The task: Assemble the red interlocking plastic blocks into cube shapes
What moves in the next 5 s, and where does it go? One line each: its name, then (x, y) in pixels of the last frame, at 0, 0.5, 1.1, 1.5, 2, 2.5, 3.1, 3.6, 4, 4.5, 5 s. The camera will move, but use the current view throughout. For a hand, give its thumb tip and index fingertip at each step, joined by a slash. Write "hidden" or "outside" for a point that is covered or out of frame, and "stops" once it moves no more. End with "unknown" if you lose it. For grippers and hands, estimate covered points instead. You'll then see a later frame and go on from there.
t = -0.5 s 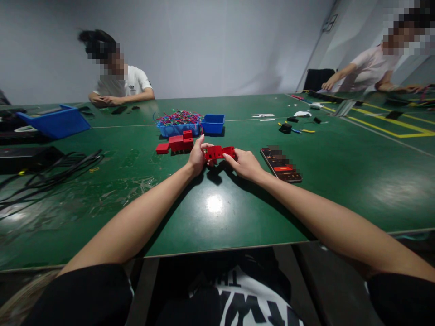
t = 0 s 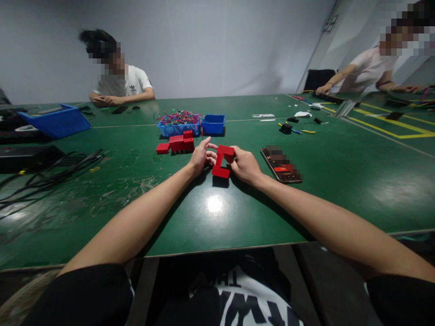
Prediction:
flat red interlocking block: (162, 148) (162, 148) (162, 148) (162, 148) (165, 147) hidden hidden hidden hidden hidden (231, 163)
left hand: (211, 134)/(216, 148) (222, 142)/(223, 153) (214, 145)/(214, 154) (191, 130)/(193, 134) (159, 144)/(162, 142) unknown
right hand: (230, 159)/(225, 152) (230, 157)/(224, 149) (228, 157)/(223, 147) (227, 159)/(223, 151) (226, 161)/(225, 157) (226, 161)/(225, 157) (225, 162)/(223, 157) (225, 163)/(227, 158) (226, 160)/(229, 155) (227, 157)/(228, 162) (225, 166)/(228, 165)

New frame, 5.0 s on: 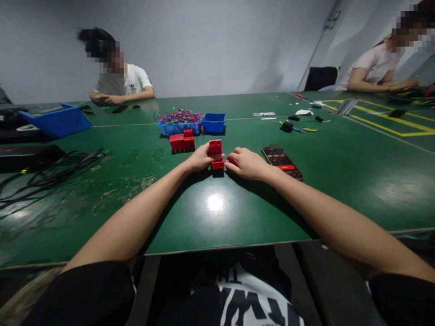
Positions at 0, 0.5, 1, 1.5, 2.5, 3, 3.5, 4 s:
flat red interlocking block: (231, 161) (231, 165) (233, 160) (233, 153) (233, 156) (234, 159) (236, 163) (238, 167)
left hand: (225, 158)/(218, 153) (227, 159)/(220, 155) (229, 160)/(223, 156) (230, 160)/(226, 154) (228, 158)/(229, 150) (229, 159)/(227, 158) stops
right hand: (225, 164)/(229, 164) (225, 175)/(227, 164) (231, 163)/(227, 154) (235, 145)/(233, 148) (228, 157)/(228, 154) (227, 161)/(225, 145) (235, 157)/(230, 156) (232, 182)/(236, 171)

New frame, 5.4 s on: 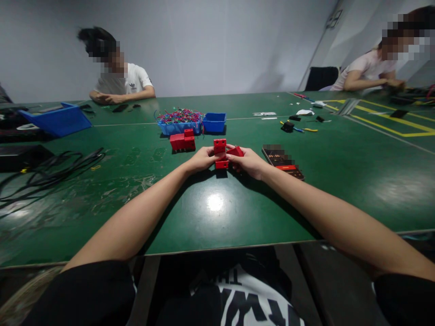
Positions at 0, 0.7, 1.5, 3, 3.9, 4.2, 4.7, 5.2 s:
flat red interlocking block: (236, 153) (237, 150) (238, 147) (237, 150) (243, 147) (239, 146) (236, 144) (233, 143)
right hand: (224, 157)/(223, 150) (226, 156)/(227, 151) (228, 155)/(232, 146) (243, 136)/(232, 147) (242, 141)/(239, 140) (241, 142)/(238, 136) (239, 154)/(236, 137) (232, 138)/(229, 142)

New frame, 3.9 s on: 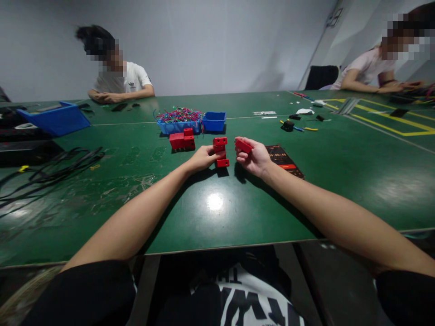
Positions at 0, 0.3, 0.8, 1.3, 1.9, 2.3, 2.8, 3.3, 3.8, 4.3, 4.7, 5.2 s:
flat red interlocking block: (243, 146) (239, 145) (236, 143) (233, 141) (228, 151) stops
right hand: (242, 139)/(239, 139) (241, 140)/(238, 135) (239, 152)/(236, 136) (233, 136)/(229, 141) (223, 156)/(223, 151) (221, 158)/(220, 155) (220, 154)/(222, 157) (219, 153)/(222, 157) (220, 153)/(223, 157) (222, 153)/(223, 158) (221, 147)/(225, 157) (217, 158)/(222, 152)

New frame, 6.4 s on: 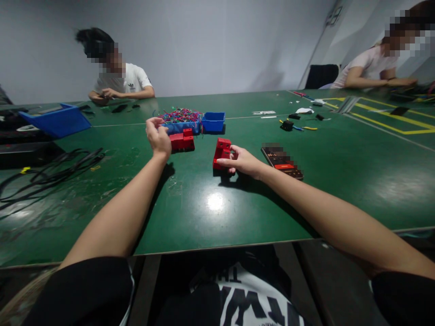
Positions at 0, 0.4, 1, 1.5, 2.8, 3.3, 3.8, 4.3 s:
flat red interlocking block: (173, 142) (173, 142) (170, 142) (172, 153) (211, 155) (230, 157) hidden hidden
left hand: (166, 129)/(163, 122) (171, 149)/(173, 136) (172, 150)/(170, 139) (170, 157)/(170, 149) (215, 159)/(210, 153) (214, 145)/(221, 146) (229, 172)/(222, 132) (226, 173)/(221, 140)
right hand: (216, 162)/(220, 154) (216, 163)/(221, 154) (217, 163)/(220, 154) (217, 164)/(221, 154) (214, 163)/(219, 156) (215, 164)/(220, 155) (220, 149)/(219, 159) (225, 148)/(227, 161)

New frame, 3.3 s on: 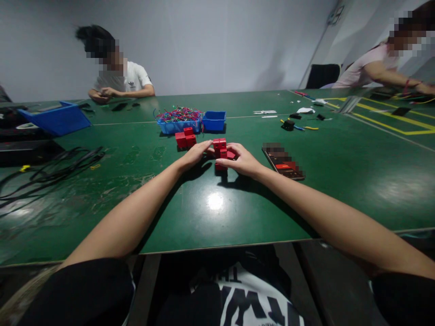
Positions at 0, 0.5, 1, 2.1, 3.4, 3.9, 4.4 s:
flat red interlocking block: (231, 156) hidden hidden (229, 154) (234, 151) stops
left hand: (216, 144)/(222, 145) (230, 171)/(224, 131) (227, 172)/(223, 138) (224, 169)/(217, 138) stops
right hand: (216, 163)/(221, 154) (221, 148)/(220, 158) (227, 147)/(228, 160) (228, 143)/(231, 151) (232, 158)/(233, 147) (224, 152)/(233, 148) (224, 149)/(229, 148)

